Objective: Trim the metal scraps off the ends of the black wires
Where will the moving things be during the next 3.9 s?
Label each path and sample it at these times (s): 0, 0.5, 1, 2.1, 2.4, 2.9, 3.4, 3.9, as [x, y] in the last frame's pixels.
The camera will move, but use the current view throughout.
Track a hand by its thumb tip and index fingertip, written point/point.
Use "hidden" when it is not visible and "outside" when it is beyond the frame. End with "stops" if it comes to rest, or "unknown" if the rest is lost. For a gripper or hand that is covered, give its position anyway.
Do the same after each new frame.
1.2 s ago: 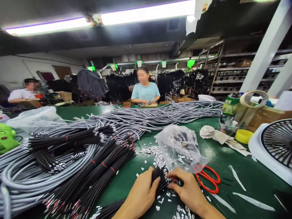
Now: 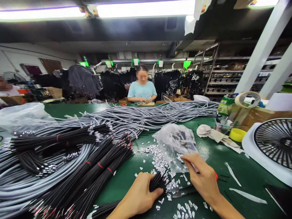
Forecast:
black wire bundle with red tie: [135, 200] [132, 203] [130, 206] [128, 201] [128, 202] [128, 205] [128, 206] [130, 203]
left hand: [161, 190]/[155, 195] [161, 191]/[157, 196] [163, 200]/[160, 194] [162, 189]/[150, 195] [161, 186]/[153, 195] [160, 192]/[155, 199] [160, 195]/[158, 199] [161, 191]/[158, 194]
right hand: [186, 163]/[181, 162] [176, 182]/[171, 185] [183, 192]/[175, 195] [176, 185]/[172, 185] [176, 184]/[174, 185] [179, 190]/[173, 193] [179, 193]/[178, 197] unknown

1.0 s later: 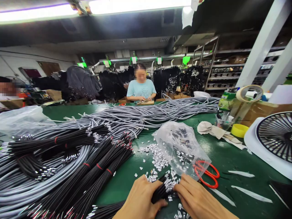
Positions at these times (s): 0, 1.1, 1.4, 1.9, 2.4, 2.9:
left hand: [163, 200]/[160, 193] [163, 189]/[150, 195] [162, 186]/[153, 195] [161, 191]/[156, 198] [161, 194]/[159, 199] [161, 191]/[158, 193]
right hand: [184, 191]/[175, 194] [176, 183]/[173, 184] [177, 182]/[174, 184] [179, 188]/[174, 192] [179, 192]/[178, 196] unknown

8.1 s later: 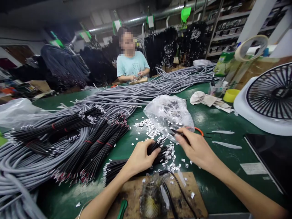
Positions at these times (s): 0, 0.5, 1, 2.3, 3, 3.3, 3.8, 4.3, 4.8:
black wire bundle with red tie: [136, 163] [140, 164] [138, 168] [137, 168] [135, 166] [135, 167] [135, 166] [135, 169] [133, 169]
small dark thread snips: [181, 135] [181, 142] [178, 148] [178, 149] [175, 148] [176, 150] [177, 145] [177, 152] [179, 145]
left hand: [159, 148]/[154, 152] [161, 142]/[159, 148] [166, 153]/[162, 153] [165, 155]/[162, 160] [160, 147]/[158, 152] [162, 149]/[158, 153] [163, 150]/[160, 156] [163, 153]/[159, 158] [158, 145]/[156, 156]
right hand: [178, 137]/[176, 135] [172, 142]/[174, 148] [166, 149]/[164, 149] [167, 150]/[166, 152] [167, 147]/[163, 142] [166, 148]/[161, 147] [168, 148]/[165, 146] [168, 153]/[163, 152] [171, 142]/[170, 145]

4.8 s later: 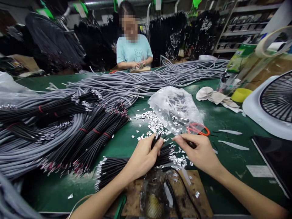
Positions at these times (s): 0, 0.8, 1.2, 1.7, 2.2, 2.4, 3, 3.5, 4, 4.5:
small dark thread snips: [187, 142] [185, 148] [185, 149] [186, 148] [186, 146] [181, 143] [182, 148] [182, 145] [185, 147] [183, 145]
left hand: [164, 140]/[160, 151] [167, 151]/[160, 152] [167, 150]/[159, 152] [168, 150]/[166, 159] [167, 150]/[161, 158] [164, 146]/[163, 152] [166, 146]/[162, 151] [167, 147]/[161, 152] [169, 153]/[166, 160] [163, 141]/[160, 152]
right hand: [178, 138]/[176, 141] [170, 148]/[166, 146] [171, 149]/[166, 147] [172, 147]/[169, 150] [172, 147]/[168, 148] [172, 144]/[168, 138] [172, 145]/[166, 142] [171, 147]/[168, 142] [175, 144]/[171, 146] [172, 144]/[169, 138]

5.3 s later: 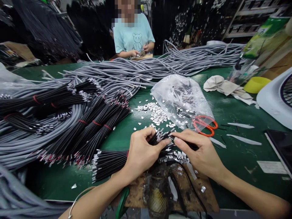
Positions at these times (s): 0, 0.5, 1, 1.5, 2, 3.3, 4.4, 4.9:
small dark thread snips: [188, 144] [188, 143] [192, 143] [191, 141] [191, 135] [198, 139] [191, 140] [192, 141]
left hand: [169, 138]/[154, 145] [171, 139]/[156, 145] [172, 144]/[157, 148] [173, 143]/[156, 148] [174, 142]/[168, 145] [178, 147]/[171, 161] [170, 138]/[161, 147] [171, 141]/[166, 144]
right hand: [176, 141]/[169, 136] [177, 140]/[171, 137] [175, 143]/[172, 143] [175, 142]/[172, 142] [178, 143]/[175, 145] [180, 152]/[180, 151] [179, 138]/[171, 129] [180, 139]/[171, 134]

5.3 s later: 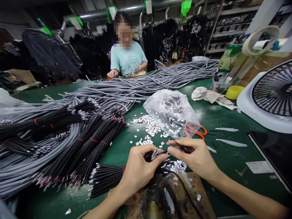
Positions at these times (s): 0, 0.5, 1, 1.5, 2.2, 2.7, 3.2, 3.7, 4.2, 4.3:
black wire bundle with red tie: [129, 173] [129, 171] [131, 169] [134, 168] [132, 168] [131, 167] [131, 168] [131, 169] [132, 171] [132, 171]
small dark thread snips: [182, 147] [183, 147] [173, 156] [179, 149] [181, 150] [178, 150] [180, 150] [184, 147] [189, 137] [179, 142]
left hand: [166, 153]/[161, 159] [167, 155]/[168, 157] [157, 158]/[154, 161] [164, 151]/[152, 164] [163, 153]/[152, 164] [160, 150]/[151, 160] [162, 151]/[159, 158] [164, 155]/[159, 157] [161, 147]/[157, 157] [159, 146]/[155, 156]
right hand: [171, 148]/[167, 145] [171, 148]/[167, 150] [173, 152]/[164, 150] [168, 148]/[167, 151] [167, 151]/[164, 151] [168, 149]/[162, 144] [169, 147]/[165, 149] [169, 152]/[166, 151] [176, 134]/[175, 132] [172, 140]/[169, 132]

